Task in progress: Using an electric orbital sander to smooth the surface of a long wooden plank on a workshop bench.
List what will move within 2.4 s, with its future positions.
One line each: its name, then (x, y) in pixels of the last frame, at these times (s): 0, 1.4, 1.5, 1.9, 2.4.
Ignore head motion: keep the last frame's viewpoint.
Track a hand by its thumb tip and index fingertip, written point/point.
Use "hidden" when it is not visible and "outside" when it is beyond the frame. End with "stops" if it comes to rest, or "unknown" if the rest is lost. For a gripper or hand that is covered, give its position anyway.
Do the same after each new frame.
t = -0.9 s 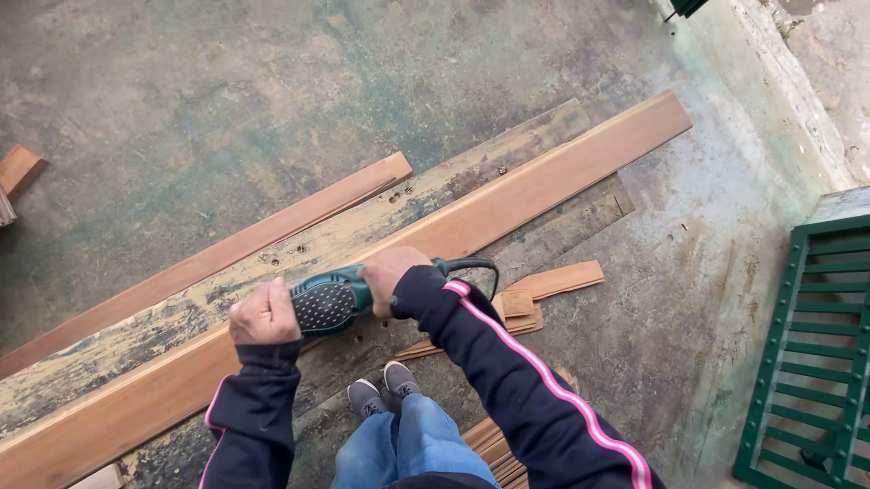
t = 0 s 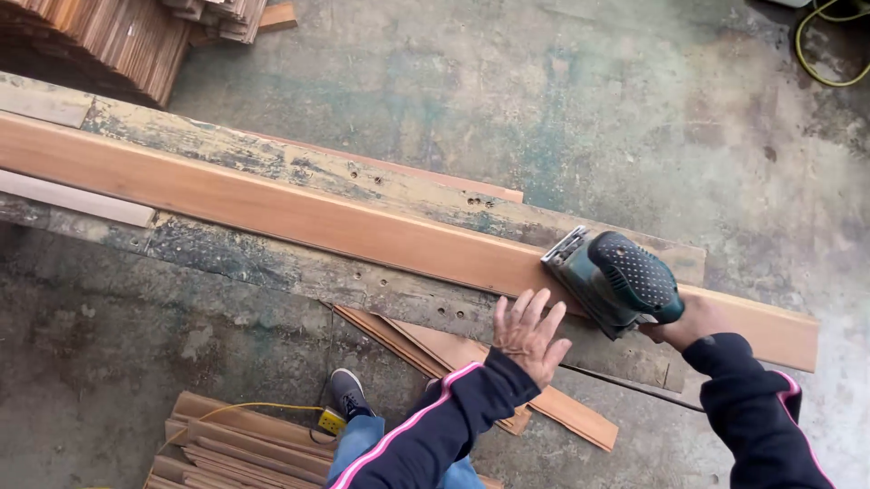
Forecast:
dark green electric orbital sander: (616, 281) (401, 249) (362, 253) (217, 210) outside
left hand: (560, 341)/(550, 302) outside outside (117, 485)/(108, 484) outside
right hand: (641, 328)/(654, 315) (429, 279)/(447, 268) (390, 276)/(410, 267) (246, 230)/(269, 222) (8, 199)/(35, 193)

